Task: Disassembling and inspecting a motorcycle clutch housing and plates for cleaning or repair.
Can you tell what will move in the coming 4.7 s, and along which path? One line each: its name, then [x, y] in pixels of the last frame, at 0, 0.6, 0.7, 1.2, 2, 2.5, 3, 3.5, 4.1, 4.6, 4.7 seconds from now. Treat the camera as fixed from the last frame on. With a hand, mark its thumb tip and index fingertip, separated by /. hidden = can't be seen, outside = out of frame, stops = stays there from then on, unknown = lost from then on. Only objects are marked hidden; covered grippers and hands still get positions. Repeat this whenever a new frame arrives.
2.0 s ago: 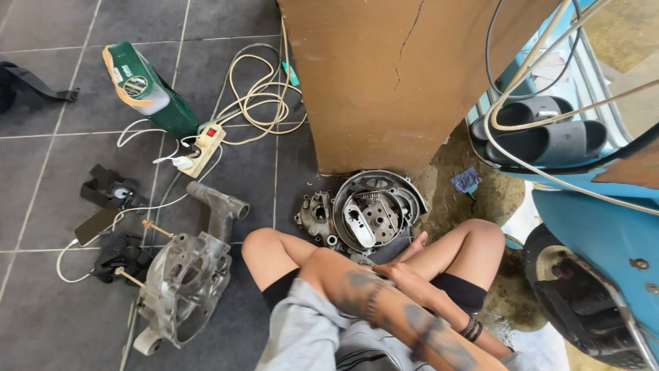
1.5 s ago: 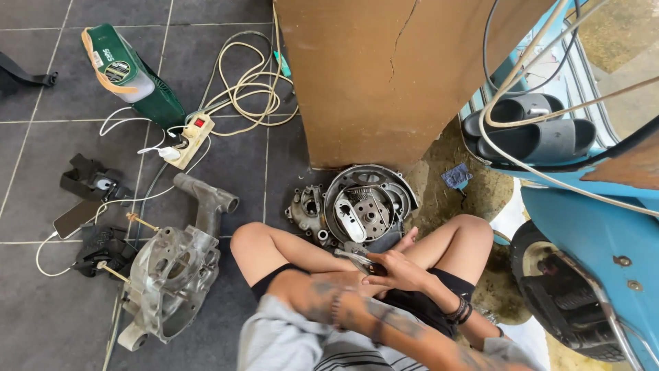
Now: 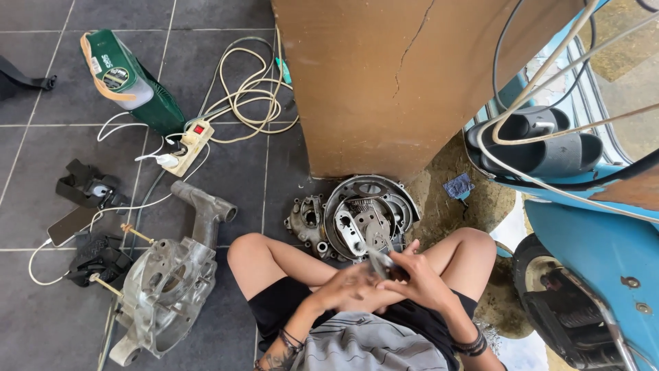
round slotted metal clutch plate: [380, 265] [369, 258] [365, 252] [347, 230] [334, 216] [343, 222] [340, 221] [344, 213] [358, 217] [376, 229] [370, 226]
toothbrush with blue handle: [379, 259] [369, 274] [370, 264] [396, 235] [387, 259] [400, 231] [393, 253] [396, 233] [389, 242] [393, 233] [390, 240]
left hand: [360, 287]/[377, 269] [353, 280]/[379, 225] [350, 274]/[372, 215] [340, 263]/[348, 193] [327, 257]/[329, 176] [333, 275]/[331, 210] [339, 276]/[332, 175] [354, 271]/[334, 165] [372, 272]/[354, 177] [385, 286]/[368, 193] [384, 284]/[365, 189]
right hand: [377, 285]/[391, 272] [364, 300]/[370, 277] [375, 277]/[372, 267] [394, 237]/[391, 219] [387, 261]/[382, 247] [406, 246]/[399, 226] [398, 261]/[389, 245] [402, 245]/[399, 221] [391, 243]/[389, 213] [397, 238]/[397, 208] [393, 243]/[393, 214]

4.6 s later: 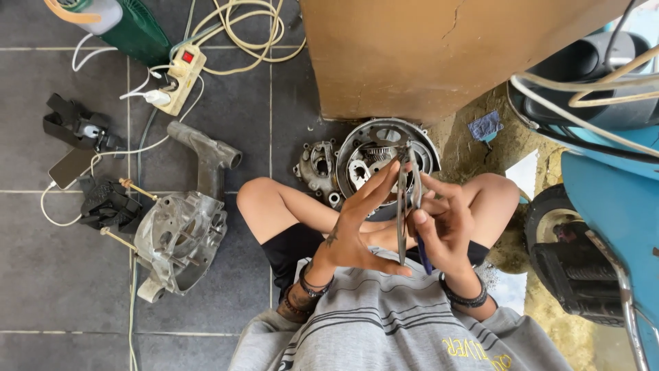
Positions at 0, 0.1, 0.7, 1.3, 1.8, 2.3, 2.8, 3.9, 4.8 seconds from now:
round slotted metal clutch plate: [402, 211] [395, 211] [393, 205] [395, 213] [383, 203] [379, 194] [396, 203] [397, 188] [339, 161]
toothbrush with blue handle: [417, 206] [413, 215] [409, 226] [414, 218] [407, 216] [450, 176] [456, 184] [437, 201] [403, 236]
left hand: [409, 277]/[393, 165] [410, 278]/[391, 163] [412, 263]/[386, 155] [406, 272]/[385, 154] [375, 257]/[389, 154] [363, 199]/[389, 181] [386, 211]/[406, 193] [373, 184]/[376, 204] [308, 173]/[322, 164]
right hand: [422, 212]/[424, 176] [417, 218]/[419, 183] [413, 229]/[414, 197] [412, 226]/[412, 193] [409, 227]/[407, 202] [447, 181]/[440, 170] [433, 189]/[453, 183] [417, 204]/[426, 192] [404, 239]/[396, 220]

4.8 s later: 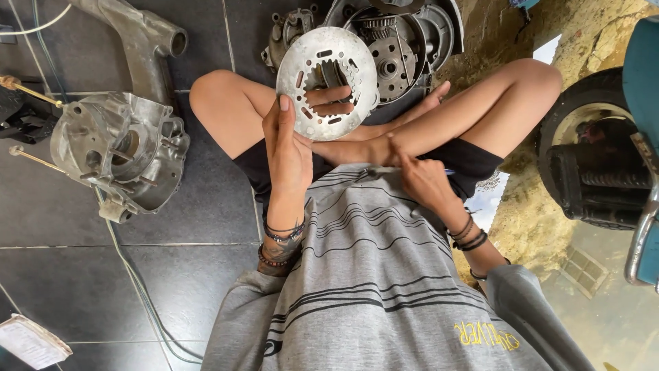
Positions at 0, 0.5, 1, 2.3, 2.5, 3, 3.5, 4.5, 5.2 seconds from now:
round slotted metal clutch plate: [327, 85] [321, 83] [347, 98] [397, 122] [406, 128] [417, 140] [439, 153] [464, 288] [446, 356]
toothbrush with blue handle: [404, 171] [416, 160] [392, 170] [464, 143] [452, 139] [453, 142] [433, 196] [458, 275] [447, 309]
left hand: [282, 104]/[303, 87] [274, 99]/[277, 87] [296, 103]/[317, 88] [366, 134]/[381, 119] [378, 141]/[400, 106] [396, 156]/[416, 95] [418, 181]/[436, 120] [443, 324]/[470, 247] outside/[448, 278]
right hand: [404, 175]/[397, 152] [419, 163]/[410, 135] [398, 174]/[387, 144] [440, 140]/[465, 89] [440, 142]/[467, 94] [434, 147]/[464, 100] [427, 191]/[442, 152] [446, 274]/[471, 251] [434, 304]/[452, 291]

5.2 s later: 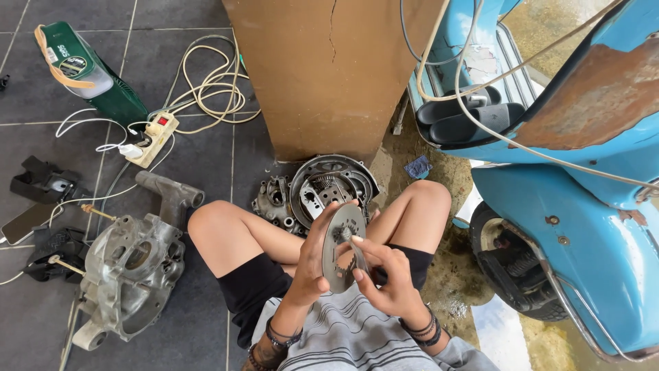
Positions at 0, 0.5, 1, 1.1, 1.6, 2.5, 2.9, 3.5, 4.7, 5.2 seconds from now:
round slotted metal clutch plate: [344, 247] [342, 242] [356, 196] [354, 185] [349, 159] [332, 149] stops
toothbrush with blue handle: [361, 262] [361, 241] [373, 197] [368, 197] [365, 180] [350, 176] [347, 184] [348, 183] [347, 182] [348, 188]
left hand: [329, 284]/[340, 205] [331, 282]/[345, 201] [348, 224]/[359, 162] [345, 207]/[355, 151] [340, 178]/[356, 133] [321, 165]/[338, 127] [317, 168]/[334, 127] [321, 172]/[334, 129] [323, 182]/[333, 128] [322, 181]/[333, 126]
right hand: [356, 267]/[355, 234] [358, 248]/[357, 218] [368, 206]/[372, 175] [364, 207]/[365, 176] [362, 188]/[362, 158] [346, 187]/[344, 158] [344, 191]/[339, 165] [346, 192]/[344, 164] [347, 194]/[347, 168] [346, 201]/[346, 175]

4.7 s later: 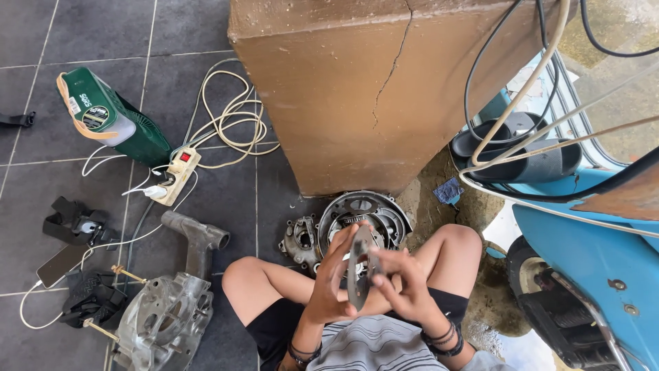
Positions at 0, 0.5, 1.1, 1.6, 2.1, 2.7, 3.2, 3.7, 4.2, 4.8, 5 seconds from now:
round slotted metal clutch plate: [359, 268] [362, 273] [358, 267] [363, 273] [346, 272] [298, 288] [310, 263] [291, 256] [301, 252] [322, 232] [320, 238]
toothbrush with blue handle: [376, 268] [377, 273] [374, 269] [383, 260] [372, 272] [352, 271] [329, 261] hidden hidden hidden hidden
oval metal air filter box: [334, 243] [334, 243] [334, 243] [334, 243] [334, 243] [334, 243] [334, 243] [334, 243] [364, 254] [394, 248] [394, 250]
left hand: [358, 315]/[363, 230] [357, 316]/[363, 230] [356, 312]/[363, 229] [360, 318]/[373, 234] [345, 309]/[351, 228] [320, 327]/[336, 252] [293, 260]/[327, 247] [285, 251]/[285, 250] [291, 246]/[295, 241] [315, 227]/[317, 222] [311, 232]/[312, 223]
right hand: [376, 280]/[375, 252] [375, 287]/[374, 259] [373, 281]/[373, 254] [378, 272]/[380, 244] [366, 280]/[363, 253] [348, 285]/[350, 258] [327, 273]/[326, 255] [345, 256]/[358, 240] [373, 252]/[373, 246] [413, 245]/[405, 249] [414, 245]/[405, 250]

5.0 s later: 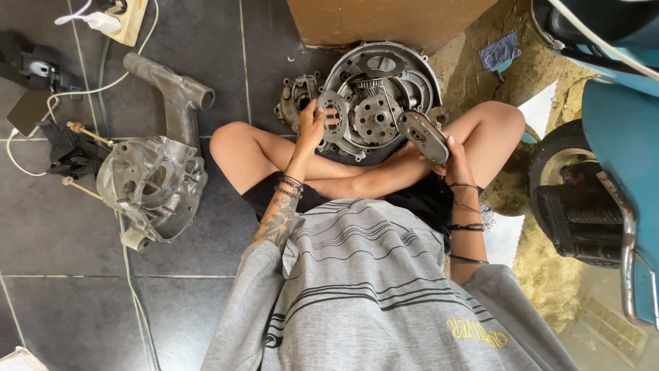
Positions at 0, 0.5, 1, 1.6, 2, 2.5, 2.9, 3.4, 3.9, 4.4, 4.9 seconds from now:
round slotted metal clutch plate: [331, 116] [334, 122] [346, 137] stops
toothbrush with blue handle: hidden hidden hidden [385, 182] [384, 190] [396, 185] [377, 188] [373, 200] [364, 204] [366, 190] [371, 182]
oval metal air filter box: [424, 137] [421, 142] [401, 143] [364, 211] [357, 219] [419, 237] [443, 234] [443, 242] [362, 192] [343, 187] [368, 196]
left hand: [319, 107]/[320, 95] [333, 116]/[321, 97] [371, 138]/[357, 110] [379, 167]/[366, 143] [351, 160]/[342, 125] [341, 149]/[332, 96] [349, 160]/[344, 111] [349, 162]/[343, 112] [306, 153]/[302, 112] [297, 155]/[294, 114] [312, 152]/[314, 109]
right hand: [451, 133]/[436, 137] [448, 135]/[431, 137] [420, 149]/[419, 134] [380, 185]/[371, 158] [384, 196]/[378, 188] [397, 194]/[387, 186] [383, 195]/[376, 203] [378, 205]/[371, 216] [369, 212]/[362, 217] [368, 202]/[368, 214] [374, 199]/[368, 210]

